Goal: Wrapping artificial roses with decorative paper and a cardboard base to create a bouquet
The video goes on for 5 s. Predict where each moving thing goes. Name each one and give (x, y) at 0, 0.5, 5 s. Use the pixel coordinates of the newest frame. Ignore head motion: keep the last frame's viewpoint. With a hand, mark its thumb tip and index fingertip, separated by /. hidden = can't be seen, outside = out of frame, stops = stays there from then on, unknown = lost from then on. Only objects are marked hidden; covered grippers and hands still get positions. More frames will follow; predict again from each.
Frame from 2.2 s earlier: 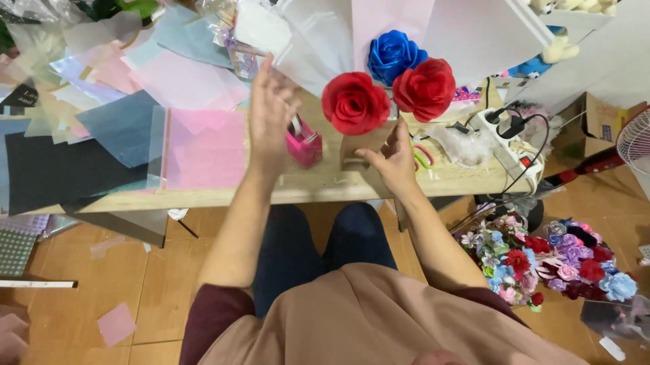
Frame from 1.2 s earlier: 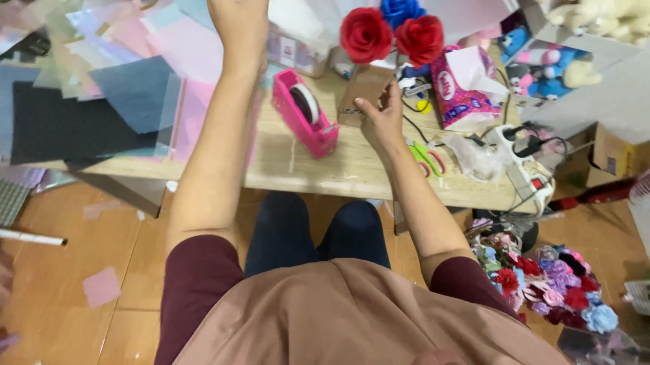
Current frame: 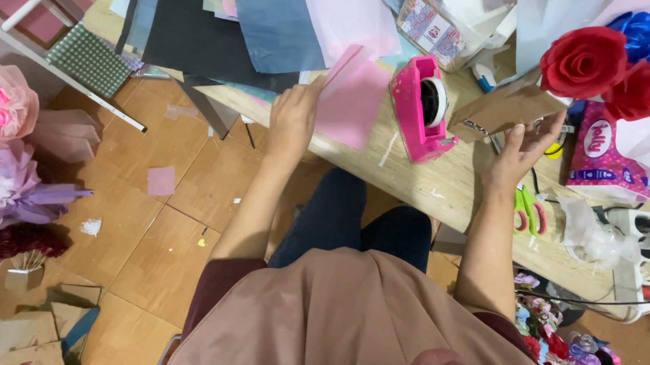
pink wrapping sheet: (350, 99) hidden (323, 28)
right hand: (521, 127)/(564, 111) (540, 130)/(565, 116) (599, 191)/(604, 189)

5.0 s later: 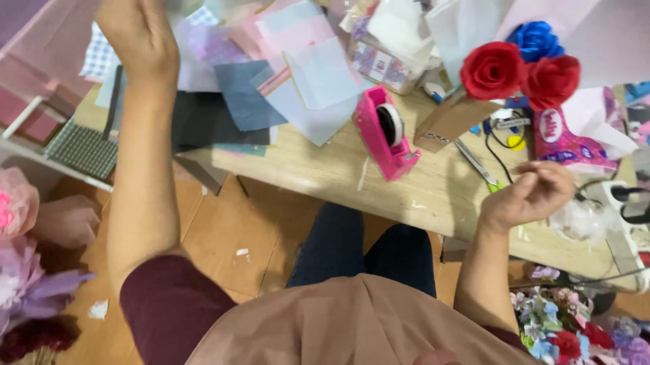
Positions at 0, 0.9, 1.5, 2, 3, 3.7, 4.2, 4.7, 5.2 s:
pale blue sheet with white border: hidden (467, 181) (475, 181) (493, 187) (497, 180) (515, 183) (526, 184) (537, 184) (555, 191)
right hand: (532, 170)/(536, 168) (472, 225)/(486, 218) (454, 239)/(496, 221) (468, 217)/(476, 214) (467, 204)/(470, 202) (478, 206)/(482, 202) (482, 207)/(484, 202) (492, 209)/(494, 205) (495, 214)/(499, 212)

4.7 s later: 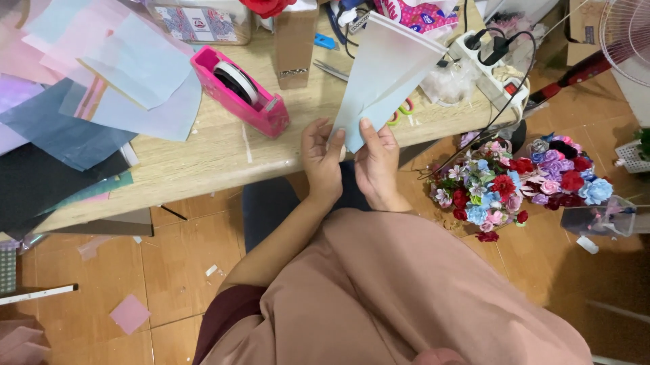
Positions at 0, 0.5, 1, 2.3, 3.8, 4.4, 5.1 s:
rose bouquet with cardboard base: (292, 20) (292, 20) (292, 20) outside (319, 18) (309, 26) (313, 37)
pale blue sheet with white border: (388, 73) (404, 71) (398, 65) outside outside outside outside
left hand: (342, 130)/(328, 117) (355, 133)/(354, 120) (348, 128)/(344, 113) (318, 38)/(284, 18) (335, 93)/(308, 57) (329, 100)/(311, 71) (330, 112)/(316, 95)
right hand: (363, 116)/(364, 112) (368, 120)/(371, 115) (362, 117)/(363, 114) (378, 21)/(376, 35) (341, 42)/(341, 44) (347, 42)/(342, 45) (343, 59)/(342, 59)

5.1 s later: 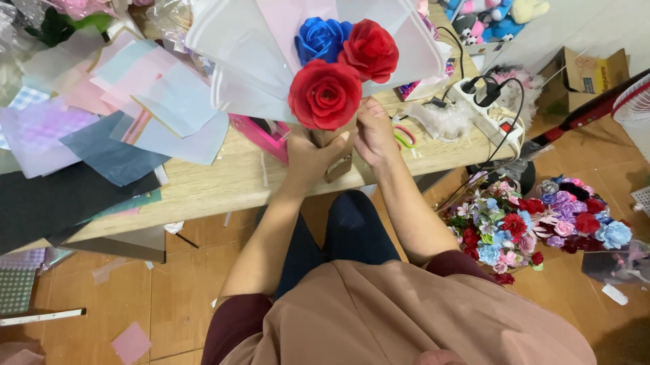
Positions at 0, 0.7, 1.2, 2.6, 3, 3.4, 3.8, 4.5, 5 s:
rose bouquet with cardboard base: (327, 81) (334, 91) (323, 92) (420, 92) (342, 128) (266, 181) (253, 207) (274, 213) (285, 200)
pale blue sheet with white border: (414, 51) (414, 68) (401, 69) hidden (412, 75) (298, 135) (240, 171) (217, 219) (222, 213)
pink tape dispenser: (262, 134) (262, 134) (262, 134) (258, 128) (290, 173) (289, 157) (287, 140) stops
left hand: (340, 144)/(329, 129) (344, 152)/(332, 133) (346, 145)/(328, 124) (294, 155)/(239, 127) (306, 175)/(279, 160) (309, 191)/(296, 192) (346, 256)/(352, 253) (289, 195)/(288, 188) (297, 185)/(296, 173)
right hand: (352, 99)/(351, 100) (345, 109)/(345, 102) (357, 115)/(349, 99) (412, 139)/(413, 126) (356, 154)/(357, 122) (310, 182)/(291, 151) (298, 207)/(281, 177) (306, 216)/(291, 195) (315, 205)/(306, 181)

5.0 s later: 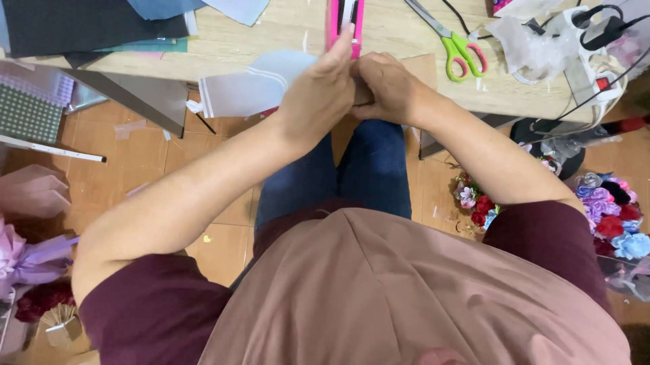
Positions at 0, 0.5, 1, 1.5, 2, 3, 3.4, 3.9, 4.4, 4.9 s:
rose bouquet with cardboard base: (320, 93) (321, 94) (321, 90) (318, 86) (321, 83) (329, 87) (334, 97) (337, 96) stops
pale blue sheet with white border: (249, 87) (235, 82) (235, 78) (233, 65) (239, 54) (256, 50) (266, 59) (267, 61) (370, 70) (375, 72)
pink tape dispenser: (345, 22) (345, 22) (345, 22) (345, 22) (344, 8) (345, 2) (348, 6) (357, 1) outside outside
left hand: (339, 78)/(342, 64) (338, 113)/(348, 58) (328, 108)/(341, 68) (326, 105)/(328, 74) (326, 98)/(333, 70) (344, 102)/(346, 79) (344, 109)/(362, 84) (350, 106)/(364, 77) (353, 102)/(364, 74) (357, 102)/(371, 75)
right hand: (351, 110)/(350, 78) (357, 110)/(351, 71) (357, 107)/(352, 71) (369, 33)/(370, 37) (345, 25)/(349, 36) (361, 22)/(363, 27) (363, 19)/(365, 28) (368, 38)/(368, 42) (369, 46)/(371, 55) (362, 38)/(363, 51)

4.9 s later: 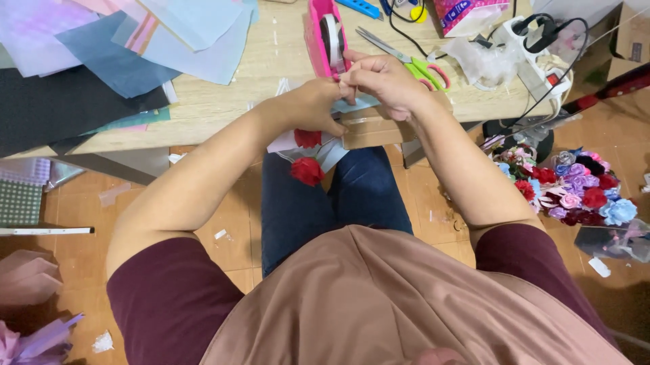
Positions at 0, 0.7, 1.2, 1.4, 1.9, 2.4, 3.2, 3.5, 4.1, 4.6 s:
rose bouquet with cardboard base: (327, 132) (331, 135) (333, 134) (333, 135) (336, 125) (317, 88) (307, 94) stops
pale blue sheet with white border: (355, 103) (352, 102) (355, 101) (356, 102) (358, 89) (247, 75) (241, 87) (242, 91) (249, 97) (247, 99)
pink tape dispenser: (328, 39) (330, 36) (340, 34) (341, 34) (332, 18) (327, 12) (332, 24) (328, 22) (326, 26) (328, 30)
left hand: (345, 133)/(352, 106) (351, 124)/(353, 101) (352, 131)/(355, 98) (351, 132)/(351, 102) (352, 121)/(348, 95) (330, 91)/(339, 59) (333, 70)/(330, 71) (325, 61)/(330, 69) (344, 95)/(328, 84) (336, 98)/(324, 80)
right hand: (340, 78)/(344, 89) (347, 73)/(349, 78) (356, 64)/(356, 75) (357, 63)/(358, 72) (342, 26)/(349, 36) (339, 10)/(350, 19) (350, 29)/(352, 44) (348, 34)/(348, 45) (347, 36)/(346, 46) (341, 58)/(344, 65)

